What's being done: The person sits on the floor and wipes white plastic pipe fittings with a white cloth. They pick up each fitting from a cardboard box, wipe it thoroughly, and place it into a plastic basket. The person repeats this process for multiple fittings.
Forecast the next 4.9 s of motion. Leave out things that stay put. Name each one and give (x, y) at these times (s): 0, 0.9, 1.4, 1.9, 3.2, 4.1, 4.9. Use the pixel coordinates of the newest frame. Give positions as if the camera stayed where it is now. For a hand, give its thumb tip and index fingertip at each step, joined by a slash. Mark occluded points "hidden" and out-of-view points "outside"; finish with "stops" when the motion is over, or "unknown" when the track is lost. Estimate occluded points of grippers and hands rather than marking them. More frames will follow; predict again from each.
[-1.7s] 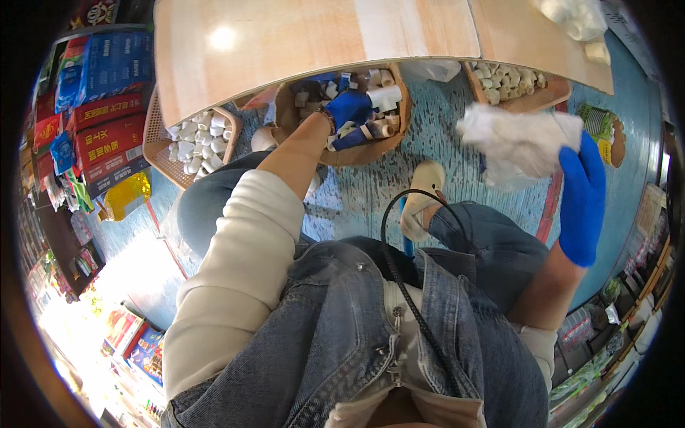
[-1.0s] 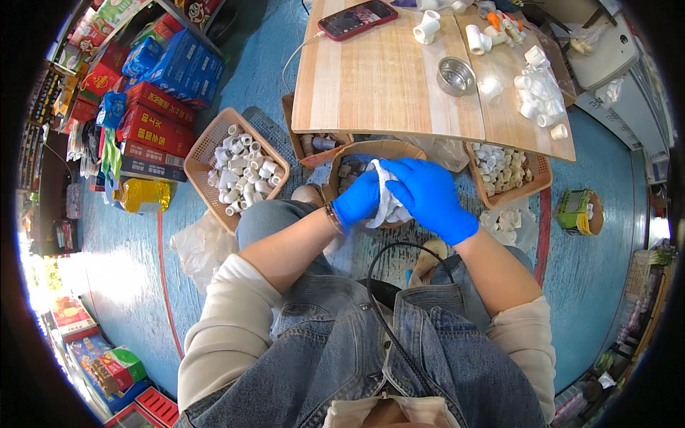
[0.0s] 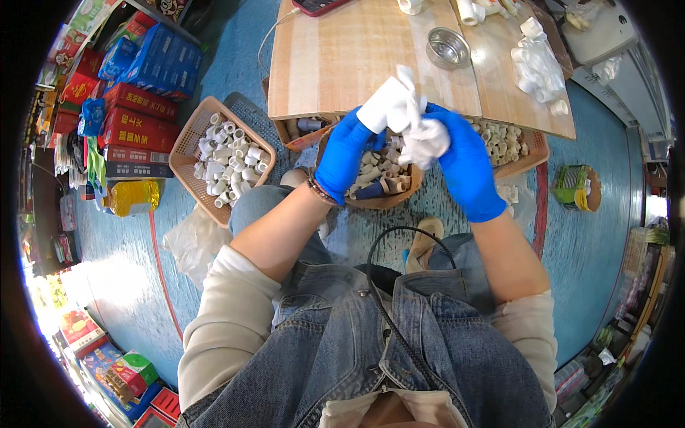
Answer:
white plastic tee pipe fitting: (381, 106) (422, 126) (412, 137) (403, 137) (396, 131) (387, 175) (386, 175)
white cloth: (421, 131) (448, 111) (454, 118) (425, 130) (451, 109) (416, 213) (411, 199)
left hand: (375, 117)/(387, 114) (388, 128)/(402, 120) (404, 157)/(403, 122) (409, 159)/(401, 130) (388, 139)/(402, 112) (388, 183)/(402, 159) (384, 161)/(399, 151)
right hand: (445, 121)/(433, 107) (445, 128)/(442, 103) (462, 107)/(454, 100) (433, 138)/(424, 116) (459, 109)/(457, 96) (404, 201)/(385, 183) (406, 197)/(389, 178)

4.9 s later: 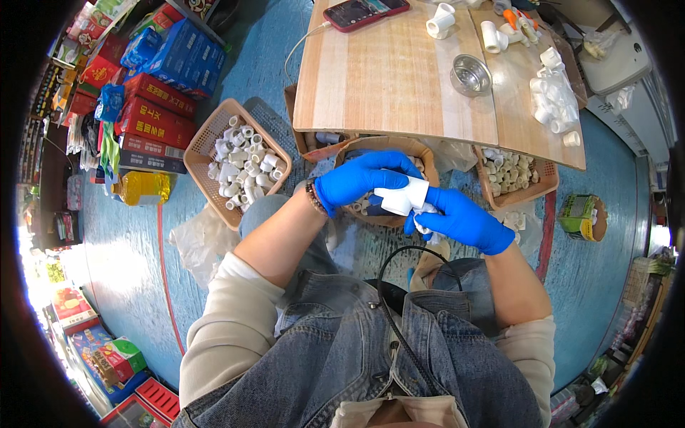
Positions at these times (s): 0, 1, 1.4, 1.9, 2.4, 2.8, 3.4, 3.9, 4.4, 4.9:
white plastic tee pipe fitting: (404, 196) (388, 131) (411, 146) (410, 149) (403, 161) (397, 136) (406, 124) (382, 124) (390, 133) (420, 165)
white cloth: (425, 220) (465, 160) (441, 170) (443, 167) (448, 172) (441, 164) (439, 160) (474, 148) (410, 163) (460, 197)
left hand: (402, 183)/(417, 174) (371, 122)/(395, 120) (405, 152)/(415, 125) (413, 173)/(418, 138) (403, 145)/(407, 143) (390, 126)/(399, 117) (397, 127)/(400, 109) (351, 114)/(384, 108) (369, 127)/(400, 122) (404, 170)/(416, 141)
right hand: (420, 219)/(405, 198) (467, 161)/(458, 137) (446, 173)/(442, 152) (440, 170)/(432, 156) (452, 168)/(448, 156) (471, 145)/(472, 126) (465, 148)/(461, 129) (490, 130)/(487, 119) (414, 177)/(414, 161) (450, 196)/(451, 162)

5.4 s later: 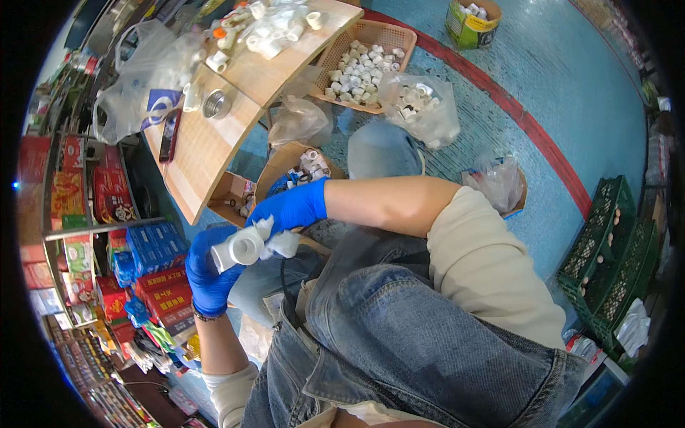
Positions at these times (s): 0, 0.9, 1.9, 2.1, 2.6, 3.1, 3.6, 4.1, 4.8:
white cloth: (274, 239) hidden (471, 162) (530, 122) (610, 60) hidden hidden hidden hidden
left hand: (240, 257)/(220, 234) (260, 226)/(254, 207) (240, 225)/(248, 222) (206, 280)/(213, 287) (329, 207)/(334, 218) (433, 41)/(431, 57) outside outside unknown
right hand: (255, 243)/(252, 248) (409, 89)/(410, 87) (476, 161)/(472, 156) (581, 130)/(572, 142) unknown

